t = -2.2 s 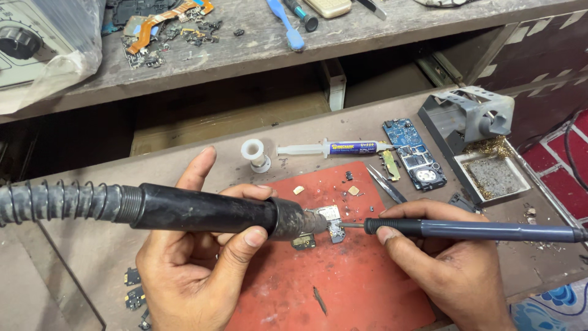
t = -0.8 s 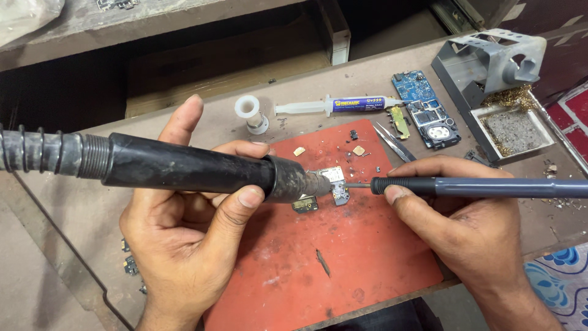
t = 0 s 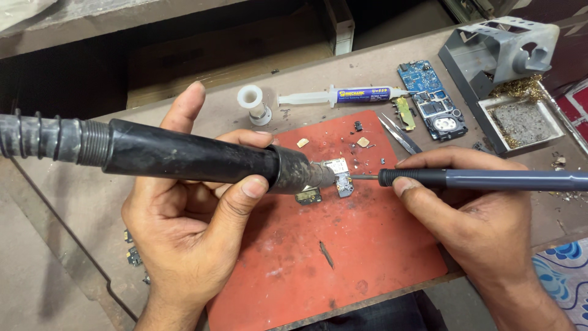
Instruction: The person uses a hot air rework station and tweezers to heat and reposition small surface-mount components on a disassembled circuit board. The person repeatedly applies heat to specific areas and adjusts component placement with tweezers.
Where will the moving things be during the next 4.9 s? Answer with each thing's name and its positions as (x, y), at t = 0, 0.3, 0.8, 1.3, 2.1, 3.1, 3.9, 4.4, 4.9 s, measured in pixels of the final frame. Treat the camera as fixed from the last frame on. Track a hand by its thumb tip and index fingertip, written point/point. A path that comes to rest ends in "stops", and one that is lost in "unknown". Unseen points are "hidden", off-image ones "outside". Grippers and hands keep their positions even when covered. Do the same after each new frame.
black hot air gun handpiece: (193, 158) (193, 155) (191, 156) (193, 157) (193, 158) (191, 158) (182, 160) (223, 146) (308, 100)
blue-grey soldering iron: (486, 179) (484, 180) (482, 179) (483, 180) (490, 173) (482, 179) (527, 171) outside outside
left hand: (260, 175)/(192, 100) (261, 173)/(193, 99) (259, 174)/(192, 99) (261, 174)/(194, 100) (260, 173)/(191, 94) (260, 171)/(192, 92) (254, 167)/(183, 88) (288, 149)/(207, 66) (375, 109)/(302, 31)
right hand: (402, 183)/(402, 168) (401, 184)/(399, 169) (400, 185)/(398, 169) (400, 183)/(398, 168) (403, 172)/(410, 164) (400, 183)/(401, 171) (442, 163)/(448, 146) outside (577, 53)/outside

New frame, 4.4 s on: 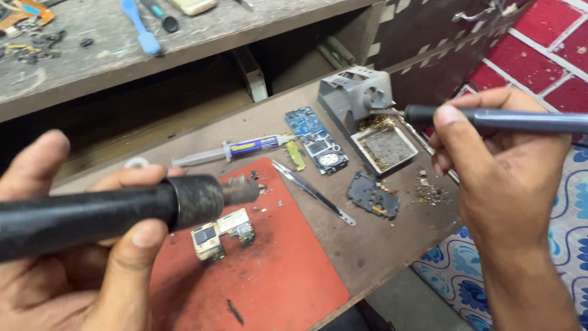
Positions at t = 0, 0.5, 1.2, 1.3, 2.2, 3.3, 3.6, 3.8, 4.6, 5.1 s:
black hot air gun handpiece: (78, 221) (162, 163) (142, 172) (138, 175) (86, 195) (111, 217) stops
blue-grey soldering iron: (514, 121) (481, 70) (460, 93) stops
metal tweezers: (312, 191) (312, 191) (312, 191) (312, 191) (337, 154) (385, 156) (382, 161) (381, 163) stops
tiny surface-mount component: (280, 203) (280, 203) (280, 203) (280, 203) (280, 203) (280, 203) (280, 203) (280, 203) (280, 203) (311, 201)
left hand: (156, 209)/(56, 143) (238, 158)/(148, 101) (196, 166)/(99, 109) (193, 169)/(94, 107) (185, 185)/(85, 124) (185, 226)/(114, 162) stops
right hand: (445, 111)/(450, 112) (417, 83)/(429, 86) (421, 126)/(438, 139) (401, 147)/(415, 162) (335, 165)/(347, 144) (367, 171)/(364, 156) (368, 177)/(368, 160) stops

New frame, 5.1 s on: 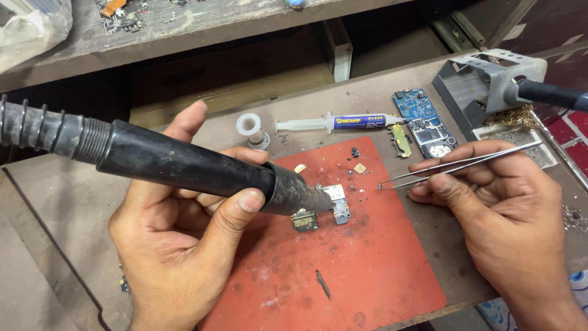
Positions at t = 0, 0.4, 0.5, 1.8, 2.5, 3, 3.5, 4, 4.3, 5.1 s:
black hot air gun handpiece: (190, 167) (192, 167) (191, 169) (202, 173) (183, 170) (179, 169) (179, 169) (179, 170) (182, 171) (197, 176)
metal tweezers: (461, 165) (429, 169) (427, 170) (425, 180) stops
tiny surface-mount component: (379, 187) (351, 199) (348, 199) hidden hidden hidden hidden hidden hidden hidden
left hand: (256, 188)/(198, 111) (255, 192)/(199, 115) (257, 190)/(199, 112) (263, 195)/(200, 115) (253, 190)/(183, 117) (249, 191)/(177, 117) (250, 189)/(180, 116) (251, 191)/(182, 113) (252, 194)/(183, 117) (264, 191)/(200, 118)
right hand: (442, 177)/(447, 158) (416, 184)/(416, 161) (412, 186)/(415, 162) (403, 196)/(408, 174) (402, 197)/(409, 173) stops

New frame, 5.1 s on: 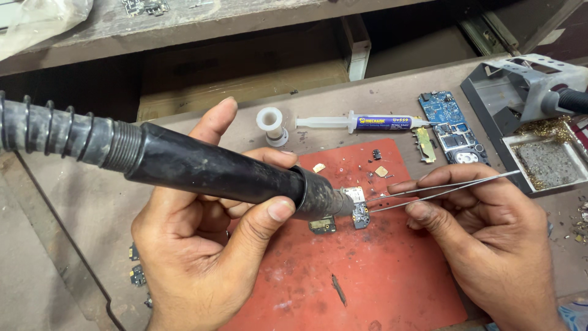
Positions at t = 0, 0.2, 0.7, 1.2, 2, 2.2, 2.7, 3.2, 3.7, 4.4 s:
black hot air gun handpiece: (221, 173) (223, 174) (224, 174) (222, 173) (190, 172) (194, 175) stops
left hand: (288, 192)/(226, 113) (288, 196)/(228, 112) (291, 197)/(230, 110) (290, 192)/(228, 105) (272, 188)/(198, 103) (272, 195)/(204, 115) (274, 190)/(206, 109) (278, 188)/(207, 105) (276, 191)/(202, 109) (274, 194)/(202, 111)

